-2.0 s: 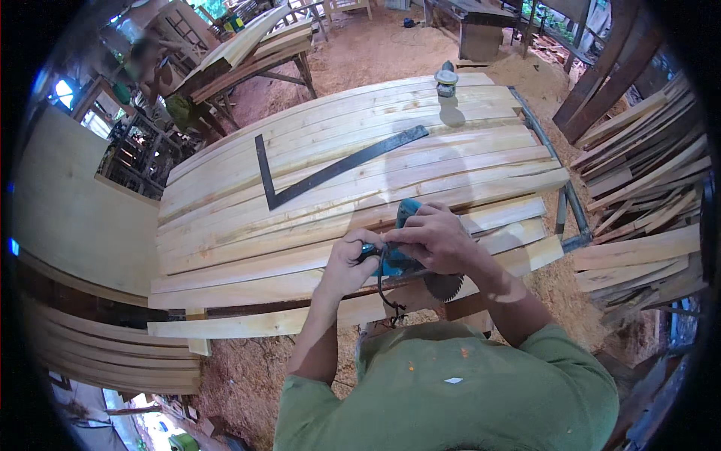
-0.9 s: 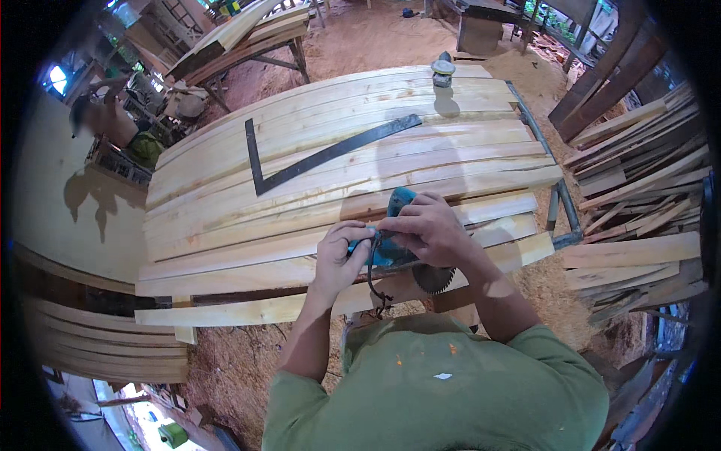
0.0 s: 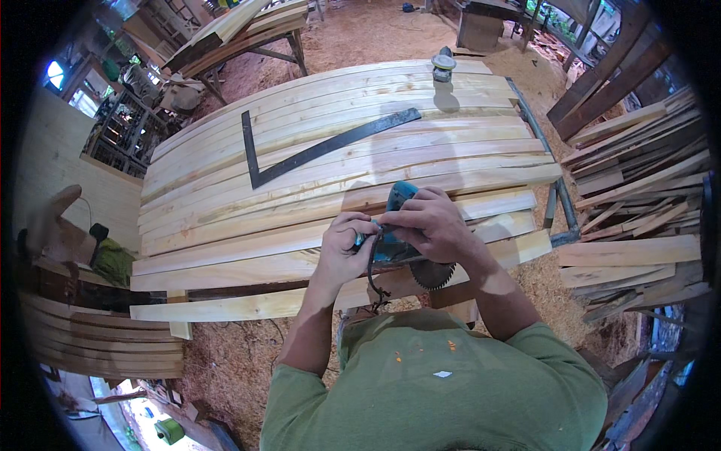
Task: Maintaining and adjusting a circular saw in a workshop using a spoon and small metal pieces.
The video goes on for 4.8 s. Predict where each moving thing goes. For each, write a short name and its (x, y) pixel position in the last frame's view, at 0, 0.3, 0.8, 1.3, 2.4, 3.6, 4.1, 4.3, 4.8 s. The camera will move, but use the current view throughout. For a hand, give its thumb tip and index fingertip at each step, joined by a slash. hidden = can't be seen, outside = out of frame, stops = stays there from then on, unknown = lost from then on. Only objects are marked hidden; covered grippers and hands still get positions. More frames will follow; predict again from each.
teal circular saw: (398, 241) (401, 240) (403, 241) (423, 235) (411, 226) (430, 239) (431, 238) (427, 240) (409, 240)
metal spoon: hidden hidden hidden hidden hidden (416, 206) (417, 209) (396, 188) (382, 185)
left hand: (375, 237)/(374, 234) (375, 234)/(372, 227) (379, 236)/(375, 229) (380, 228)/(376, 226) (361, 222)/(356, 208) (403, 229)/(396, 222) (408, 232)/(403, 228) (402, 233)/(399, 230) (372, 233)/(370, 225)
right hand: (397, 234)/(384, 220) (400, 233)/(389, 220) (404, 234)/(393, 220) (490, 176)/(479, 159) (434, 231)/(442, 222) (437, 193)/(431, 192) (429, 195)/(428, 193) (421, 203)/(422, 199) (398, 210)/(395, 203)

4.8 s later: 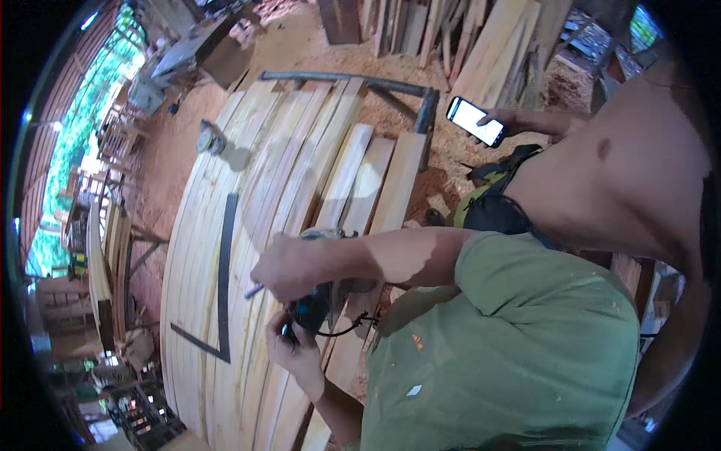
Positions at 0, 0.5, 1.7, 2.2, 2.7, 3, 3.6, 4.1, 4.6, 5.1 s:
metal spoon: (256, 290) (254, 310) (244, 309) (256, 312) (276, 299) (282, 307) (282, 311) (279, 312) (276, 314) (273, 316)
left hand: (291, 321)/(285, 317) (295, 342)/(288, 329) (292, 340)/(288, 331) (302, 326)/(294, 326) (299, 325)/(291, 330) (304, 305)/(284, 324) (300, 304)/(289, 317) (301, 308)/(290, 318) (299, 316)/(291, 319) (305, 320)/(303, 329)
right hand: (283, 290)/(278, 285) (281, 314)/(282, 297) (275, 305)/(273, 299) (267, 301)/(271, 295) (276, 288)/(276, 287) (280, 292)/(279, 294) (280, 300)/(281, 292) (284, 305)/(286, 299) (289, 318)/(287, 310) (281, 296)/(263, 306)

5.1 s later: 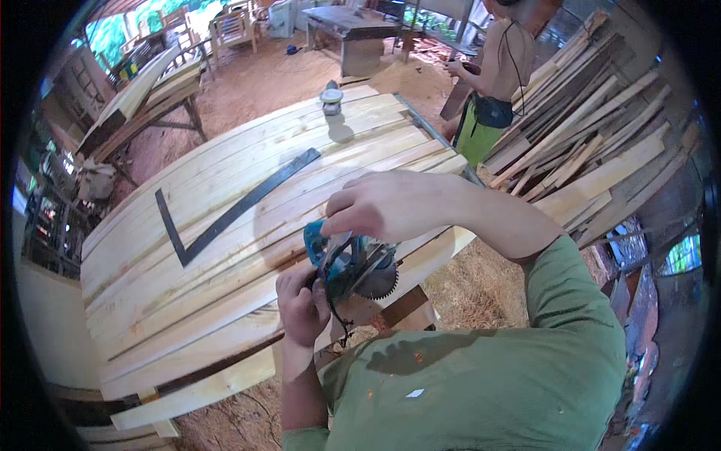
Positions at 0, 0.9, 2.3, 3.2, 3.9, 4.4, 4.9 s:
metal spoon: (336, 248) (332, 232) (330, 231) (325, 235) (333, 228) (329, 234) (332, 238)
left hand: (319, 280)/(315, 285) (325, 276)/(312, 276) (326, 276)/(312, 274) (323, 278)/(313, 282) (327, 275)/(310, 277) (322, 274)/(302, 268) (326, 275)/(313, 281)
right hand: (360, 240)/(336, 235) (348, 219)/(322, 198) (331, 225)/(326, 210) (326, 231)/(323, 220) (340, 226)/(327, 207) (345, 225)/(323, 200) (361, 223)/(337, 207)

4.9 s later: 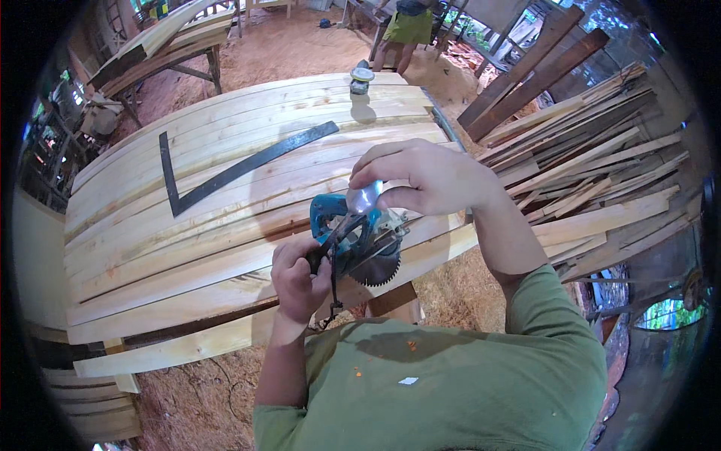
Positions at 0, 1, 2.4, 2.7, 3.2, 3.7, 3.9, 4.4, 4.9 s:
right hand: (382, 208)/(361, 187) (358, 215)/(344, 202) (377, 206)/(358, 178) (385, 201)/(363, 177) (392, 192)/(362, 170) (378, 192)/(377, 193) (369, 188)/(371, 192) (362, 177)/(373, 197) (378, 205)/(354, 175)

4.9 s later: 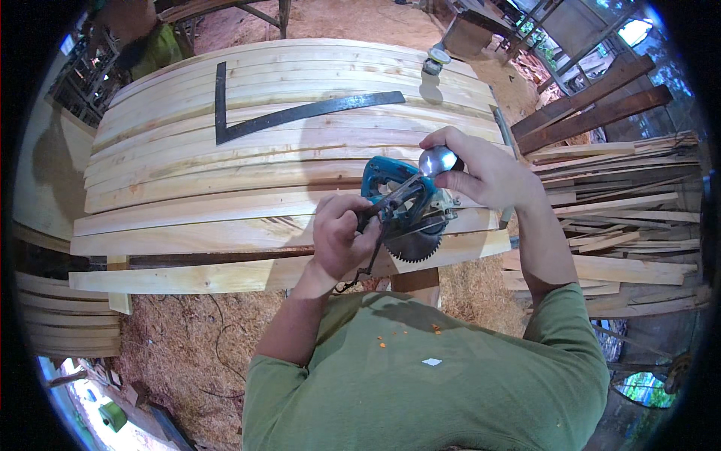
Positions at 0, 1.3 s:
left hand: (375, 217)/(363, 219) (371, 212)/(362, 201)
right hand: (442, 181)/(427, 145) (416, 162)/(413, 148)

